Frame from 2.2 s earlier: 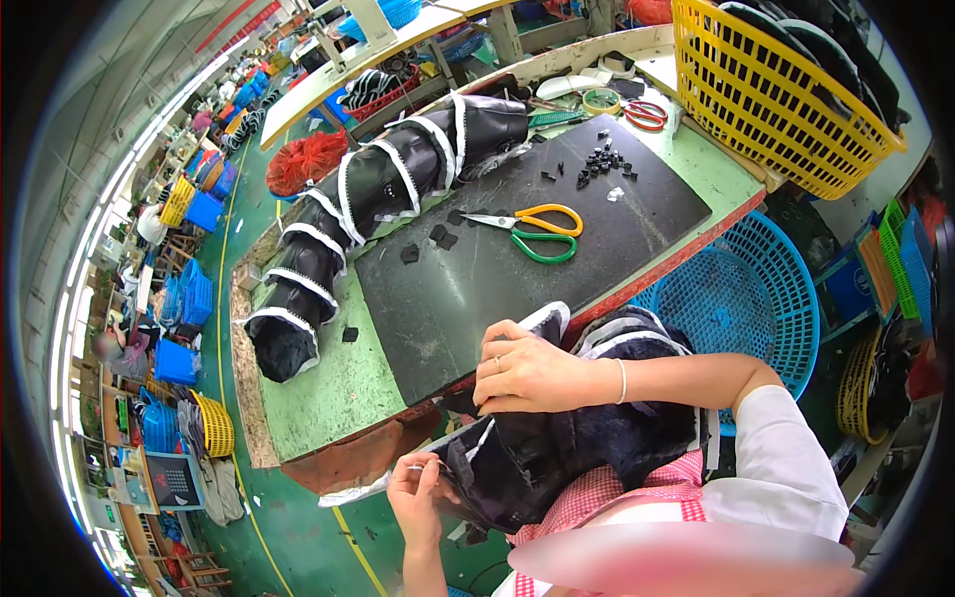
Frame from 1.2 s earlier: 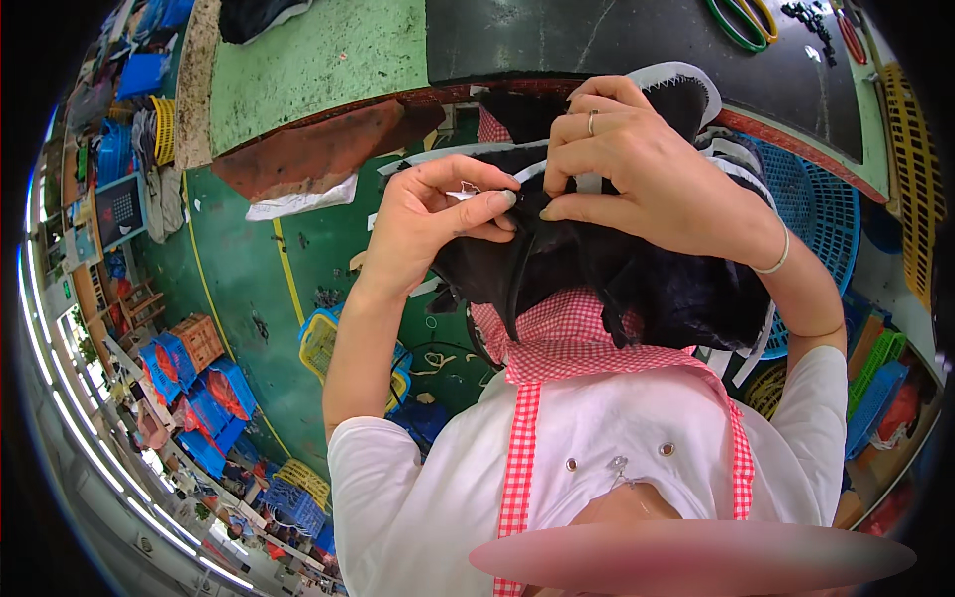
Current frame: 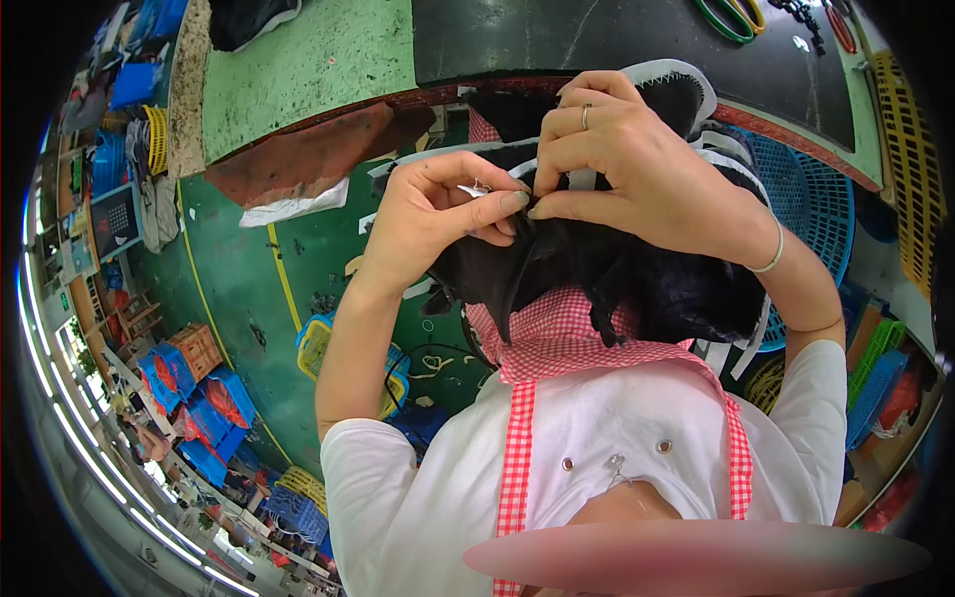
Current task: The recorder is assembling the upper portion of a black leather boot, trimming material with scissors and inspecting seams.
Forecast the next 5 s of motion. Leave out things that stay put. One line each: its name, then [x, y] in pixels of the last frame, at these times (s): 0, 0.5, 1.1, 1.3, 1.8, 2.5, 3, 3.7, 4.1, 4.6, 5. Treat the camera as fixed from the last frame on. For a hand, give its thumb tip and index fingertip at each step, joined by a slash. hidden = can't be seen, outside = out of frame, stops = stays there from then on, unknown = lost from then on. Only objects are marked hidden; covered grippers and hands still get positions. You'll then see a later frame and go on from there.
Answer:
black leather boot upper with white trim: [540, 239] [540, 240] [533, 223] [536, 245] outside [474, 11] [519, 73] [452, 2] outside outside outside
scissors with green and yellow handles: [728, 15] [728, 15] [728, 15] [728, 15] [728, 15] [728, 15] [728, 15] [728, 15] [728, 15] [728, 15] outside
left hand: [512, 203]/[515, 184] [522, 180]/[523, 178] [535, 150]/[540, 148] [550, 179]/[548, 153] [530, 10]/outside [528, 52]/[520, 38] [512, 146]/[529, 80] [469, 43]/[445, 10] [498, 8]/outside outside outside
right hand: [552, 209]/[566, 187] [562, 203]/[563, 173] [592, 240]/[593, 226] [595, 231]/[600, 212] [601, 23]/outside [564, 28]/[576, 22] [618, 1]/outside [605, 35]/outside [630, 56]/[661, 76] [652, 53]/[642, 43] [736, 26]/outside

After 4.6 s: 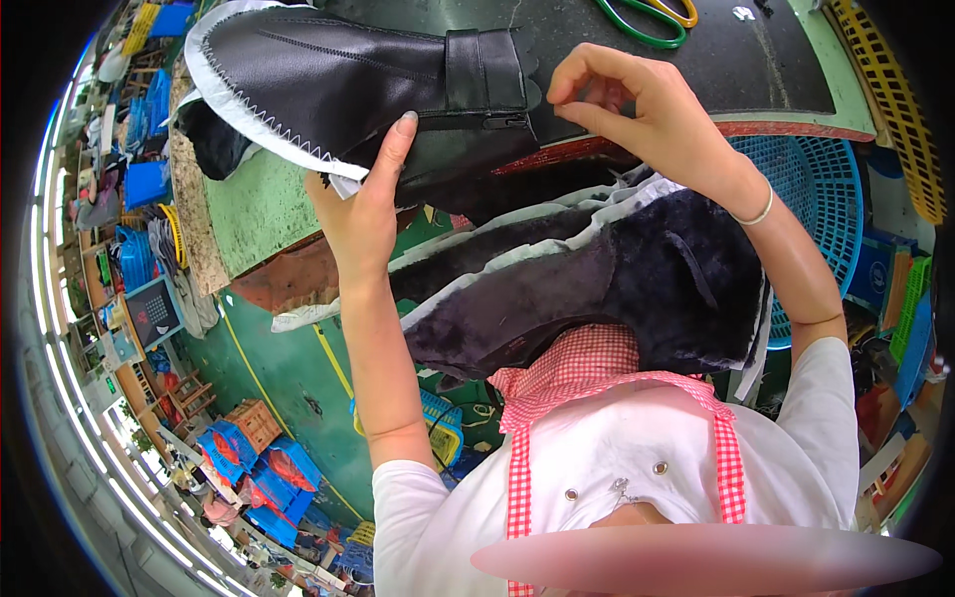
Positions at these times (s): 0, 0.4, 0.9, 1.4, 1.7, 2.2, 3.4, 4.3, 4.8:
black leather boot upper with white trim: [380, 93] [397, 92] [406, 99] [435, 98] [440, 102] [452, 88] [414, 212] [404, 253] [422, 252]
scissors with green and yellow handles: [646, 15] outside outside outside outside outside [588, 86] [594, 102] [607, 131]
left hand: [411, 118]/[375, 94] [372, 71]/[338, 26] [381, 67]/[334, 59] [395, 61]/[376, 55] [417, 60]/[370, 87] [435, 55]/[394, 77] [390, 137]/[379, 63] [391, 184]/[364, 77] [415, 178]/[411, 108]
right hand: [576, 109]/[565, 100] [672, 24]/outside [645, 14]/outside outside outside outside [596, 148]/[612, 69] [615, 145]/[601, 61] [624, 191]/[630, 113]

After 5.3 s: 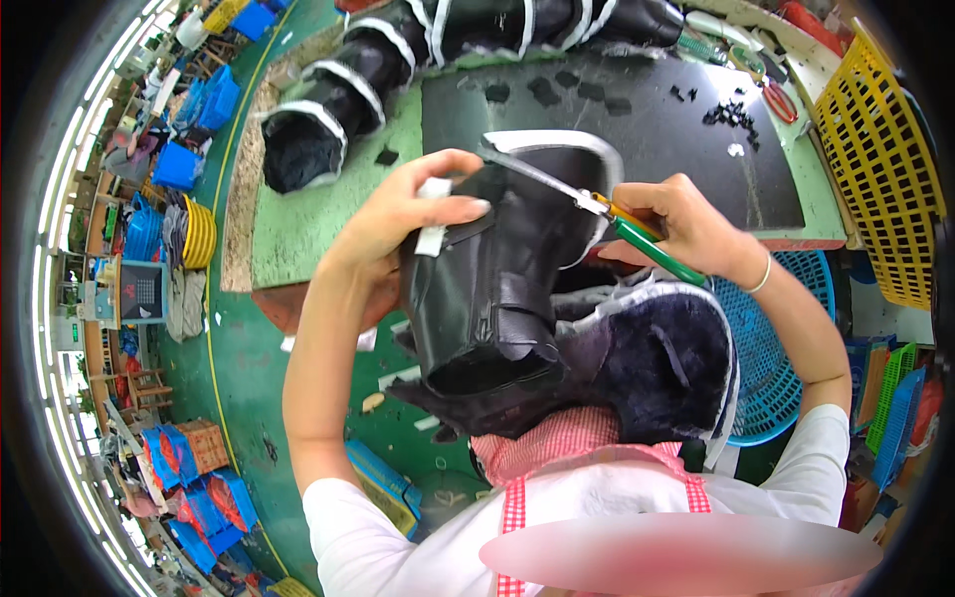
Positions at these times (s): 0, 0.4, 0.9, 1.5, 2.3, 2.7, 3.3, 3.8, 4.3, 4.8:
black leather boot upper with white trim: [489, 276] [419, 188] [239, 204] [278, 192] stops
scissors with green and yellow handles: [612, 213] [623, 130] [634, 121] stops
black leather boot upper with white trim: [615, 361] [615, 361] [594, 372] [573, 354] [645, 344] [645, 355] [646, 352] [657, 354] [667, 363] [665, 368]
small black zipper slider: hidden hidden hidden hidden hidden [704, 127] [713, 219] [683, 315] [685, 296] [675, 320]
left hand: [472, 210]/[474, 171] [430, 248]/[412, 203] [252, 187]/[254, 203] [357, 292]/[373, 262] [576, 291]/[563, 303] [530, 302]/[529, 297] [508, 338]/[512, 324] [622, 304]/[617, 299] [656, 321]/[652, 314] [659, 326]/[655, 320]
right hand: [611, 248]/[636, 226] [631, 154]/[650, 127] [595, 339]/[584, 305] [607, 334]/[615, 316] [722, 140]/[719, 127] [712, 137]/[714, 134] [726, 224]/[701, 204] [702, 313]/[681, 301] [692, 305]/[694, 286] [683, 322]/[683, 284]

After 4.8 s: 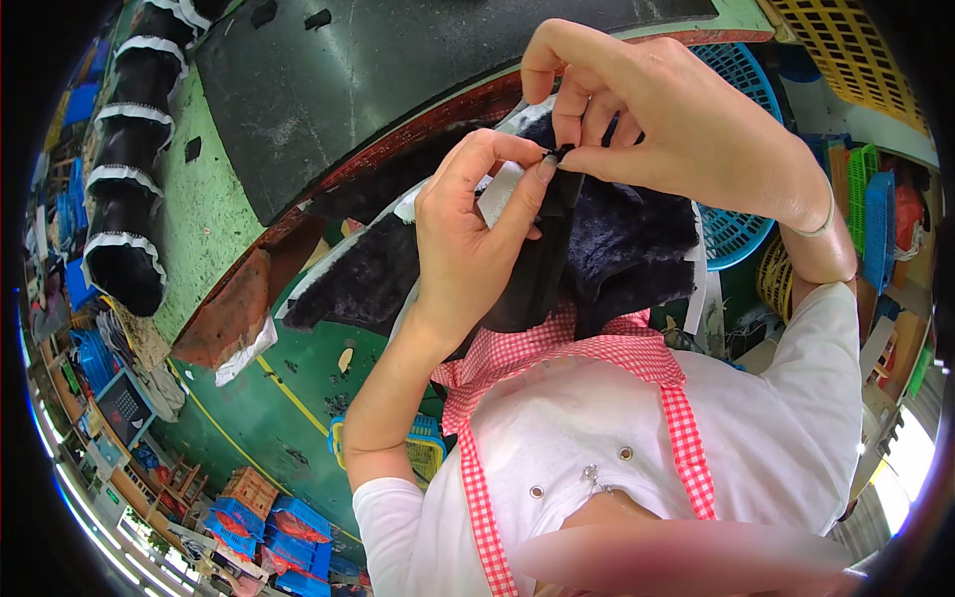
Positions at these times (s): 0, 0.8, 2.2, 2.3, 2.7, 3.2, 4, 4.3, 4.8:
black leather boot upper with white trim: [560, 239] [563, 229] [535, 233] [540, 232] [529, 245] [499, 269] [502, 270] [501, 274] [501, 279]
left hand: [546, 168]/[539, 161] [517, 151]/[508, 154] [504, 155]/[493, 160] [497, 154]/[486, 160] [469, 176]/[466, 179] [457, 209]/[457, 177] [467, 211]/[472, 192] [470, 203]/[477, 199] [463, 180]/[470, 198]
right hand: [574, 153]/[550, 99] [631, 182]/[629, 136] [690, 257]/[690, 245] [686, 256]/[686, 242] [594, 208]/[592, 187] [517, 209]/[510, 166] [507, 207]/[511, 177] [514, 212]/[515, 181] [506, 213]/[498, 191]

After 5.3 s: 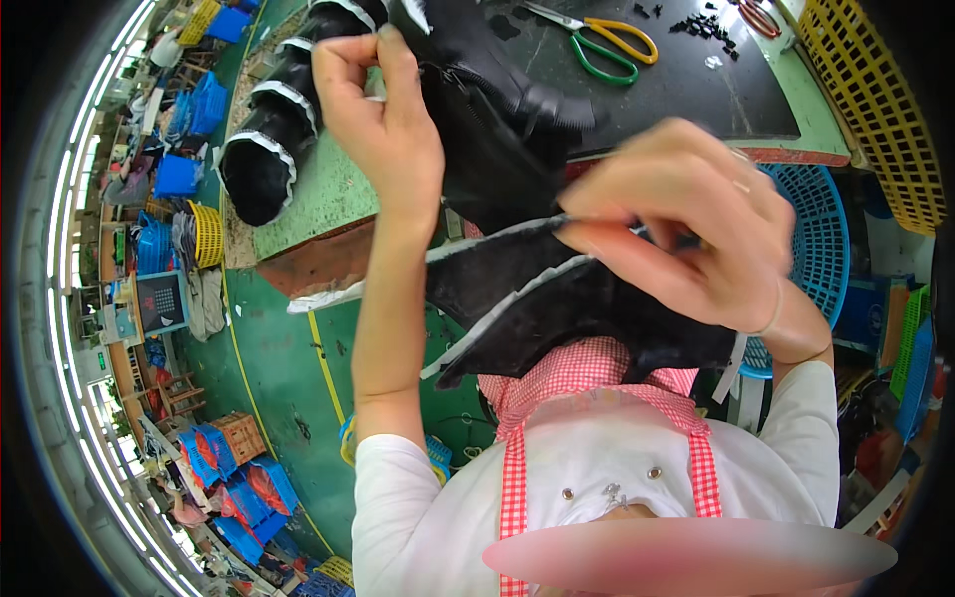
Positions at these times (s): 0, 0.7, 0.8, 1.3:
black leather boot upper with white trim: [485, 119] [492, 144] [494, 147] [505, 184]
small black zipper slider: hidden [542, 136] [543, 138] [562, 106]
left hand: [408, 39]/[399, 65] [521, 182]/[532, 165] [522, 183]/[537, 172] [518, 234]/[500, 179]
right hand: [581, 222]/[584, 181] [543, 152]/[554, 134] [545, 149]/[556, 132] [561, 119]/[575, 77]

